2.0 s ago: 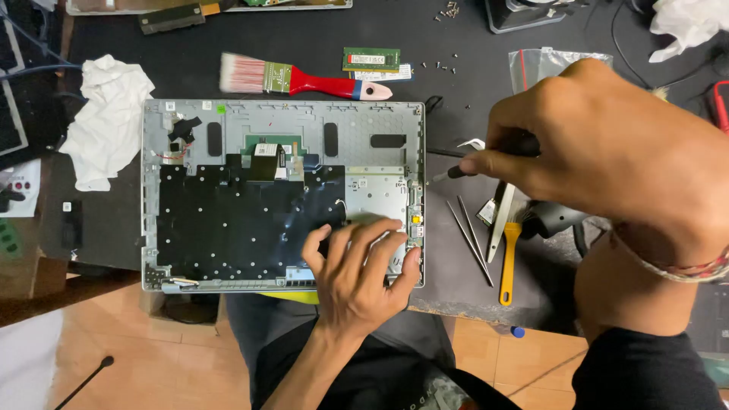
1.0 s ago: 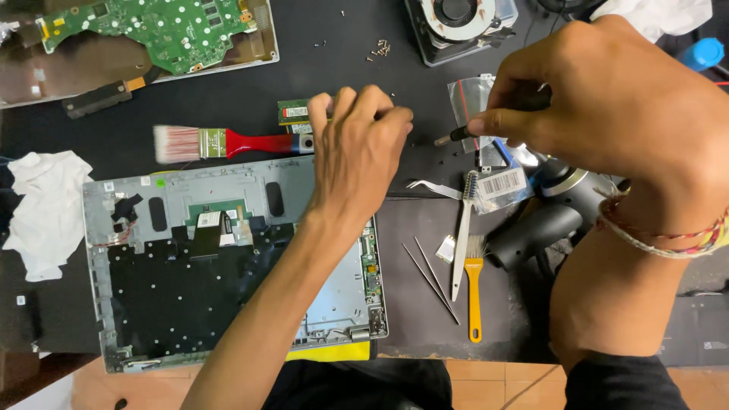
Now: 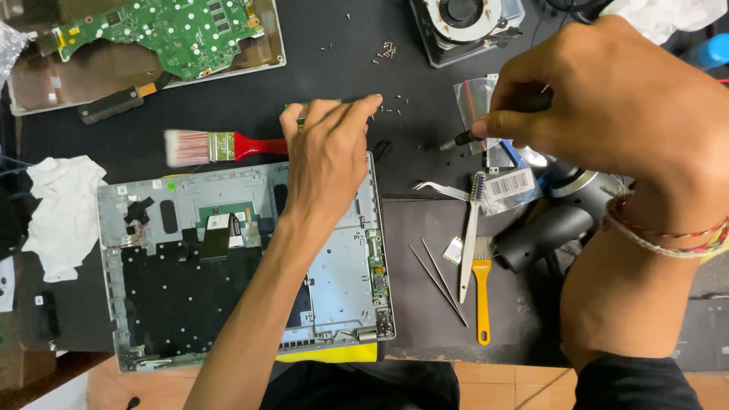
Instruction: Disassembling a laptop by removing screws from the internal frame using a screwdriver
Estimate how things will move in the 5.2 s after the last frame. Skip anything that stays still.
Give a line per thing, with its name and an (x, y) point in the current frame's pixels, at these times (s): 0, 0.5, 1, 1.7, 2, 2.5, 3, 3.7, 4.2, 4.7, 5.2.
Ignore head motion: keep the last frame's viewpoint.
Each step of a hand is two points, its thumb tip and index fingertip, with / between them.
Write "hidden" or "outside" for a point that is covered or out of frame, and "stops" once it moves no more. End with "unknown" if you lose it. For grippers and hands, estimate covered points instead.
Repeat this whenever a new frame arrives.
black precision screwdriver: (492, 126) (493, 125) (496, 128) (494, 129) (472, 153) (423, 260) (402, 284) (389, 288) (398, 284) (393, 295) (416, 228)
left hand: (355, 125)/(379, 103) (343, 128)/(357, 95) (382, 117)/(400, 88) (396, 103)/(421, 81) (376, 183)/(379, 160) (352, 321)/(335, 319) (364, 319)/(332, 327) (355, 321)/(342, 327) (359, 312)/(345, 317) (361, 309)/(351, 314) (358, 304)/(342, 314)
right hand: (485, 125)/(515, 124) (479, 125)/(518, 126) (484, 127)/(516, 128) (484, 128)/(511, 127) (466, 151)/(486, 143) (426, 287)/(399, 265) (402, 303)/(380, 293) (390, 304)/(372, 304) (396, 302)/(399, 298) (410, 297)/(411, 310) (428, 239)/(429, 236)

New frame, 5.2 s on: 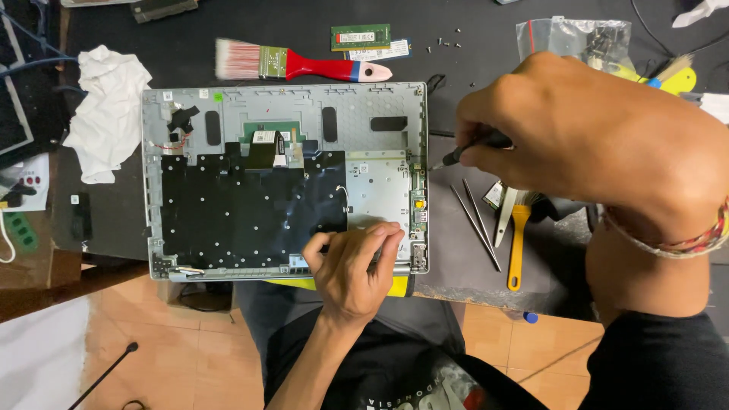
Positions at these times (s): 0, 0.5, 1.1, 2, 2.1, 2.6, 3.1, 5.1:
black precision screwdriver: (476, 145) (494, 143) (513, 122) (521, 120) (523, 118) (526, 119) (524, 121) (544, 100)
left hand: (400, 227)/(387, 231) (400, 218)/(391, 206) (413, 164)/(414, 141) (420, 160)/(429, 133) (418, 160)/(422, 134) (416, 161)/(417, 134) (416, 161)/(416, 136) (438, 149)/(420, 111)
right hand: (490, 154)/(487, 155) (500, 143)/(503, 148) (503, 118)/(510, 118) (507, 117)/(519, 117) (509, 116)/(519, 119) (513, 114)/(522, 116) (518, 114)/(525, 123) (525, 109)/(522, 102)

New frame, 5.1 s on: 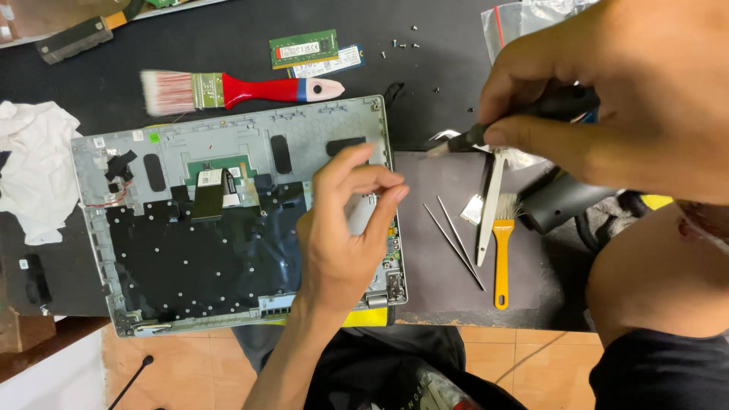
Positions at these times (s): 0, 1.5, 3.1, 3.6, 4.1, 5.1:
black precision screwdriver: (515, 121) (581, 77) hidden hidden (551, 110) (553, 116)
tiny screw: hidden hidden (417, 150) (420, 152) (416, 153) (402, 148)
left hand: (399, 187)/(369, 152) (461, 89)/(472, 58) (402, 155)/(392, 141) (410, 166)/(390, 147) (405, 167)/(389, 153) (390, 166)/(384, 147)
right hand: (494, 132)/(490, 123) (578, 72)/(581, 83) unknown

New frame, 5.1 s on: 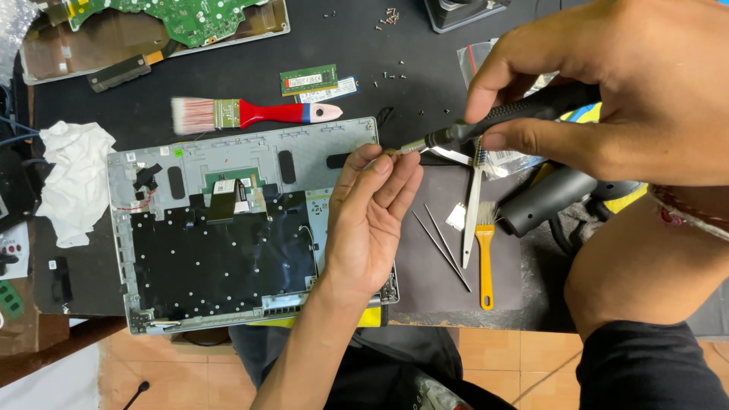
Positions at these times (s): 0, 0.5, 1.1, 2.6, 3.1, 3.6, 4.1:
black precision screwdriver: (506, 117) (505, 130) (421, 189) (408, 189) stops
tiny screw: (394, 154) (385, 175) (374, 218) hidden hidden hidden hidden
left hand: (384, 169)/(379, 153) (379, 188)/(372, 160) (352, 270)/(351, 274) (362, 266)/(354, 265) stops
right hand: (475, 143)/(470, 117) (482, 149)/(479, 128) (425, 207)/(415, 202) (420, 188)/(454, 199) (424, 191)/(440, 191) (428, 194)/(428, 197) (400, 183)/(438, 171)

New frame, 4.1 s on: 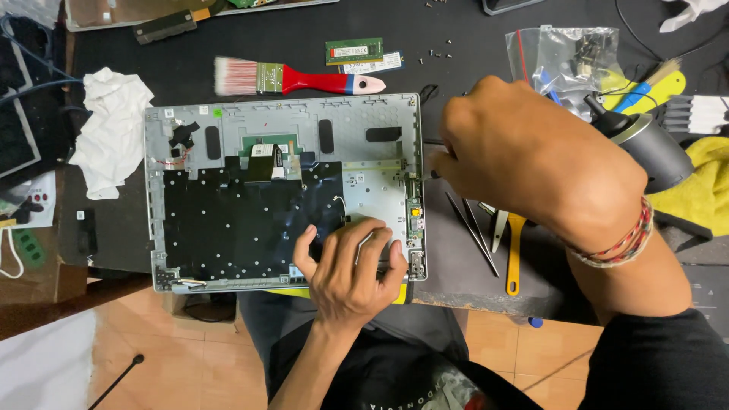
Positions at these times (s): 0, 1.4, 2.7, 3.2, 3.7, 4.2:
black precision screwdriver: (447, 166) (461, 163) (447, 168) (453, 169) stops
left hand: (395, 238)/(386, 237) (395, 238)/(388, 238) (394, 237)/(387, 237) (391, 195)/(413, 169) (380, 198)/(407, 169) (381, 200)/(409, 169)
right hand: (442, 160)/(482, 150) (462, 170)/(503, 169) (455, 171)/(487, 171) (457, 173)/(489, 166) (466, 174)/(488, 173) (467, 169)/(480, 172)

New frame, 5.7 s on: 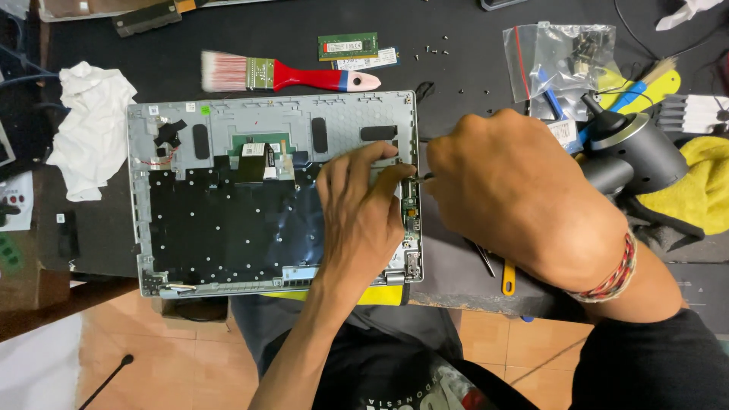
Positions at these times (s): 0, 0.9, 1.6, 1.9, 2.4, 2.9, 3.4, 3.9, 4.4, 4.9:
black precision screwdriver: (439, 174) (487, 154) (507, 135) (514, 127) (550, 79) (560, 67) (556, 70) (558, 66) (561, 66) (563, 77)
left hand: (386, 195)/(411, 172) (379, 196)/(409, 167) (381, 191)/(409, 169) (413, 169)/(420, 150) (463, 118)/(452, 118) (458, 89)/(464, 62) (421, 64)/(434, 31) (423, 59)/(438, 37) (438, 38)/(443, 45) (443, 119)/(428, 106)
right hand: (436, 175)/(462, 185) (459, 164)/(531, 173) (492, 148)/(522, 142) (500, 138)/(523, 134) (543, 86)/(566, 95) (559, 79)/(572, 82) (555, 78)/(560, 82) (553, 75)/(577, 80) (558, 73)/(580, 80) (542, 101)/(544, 100)

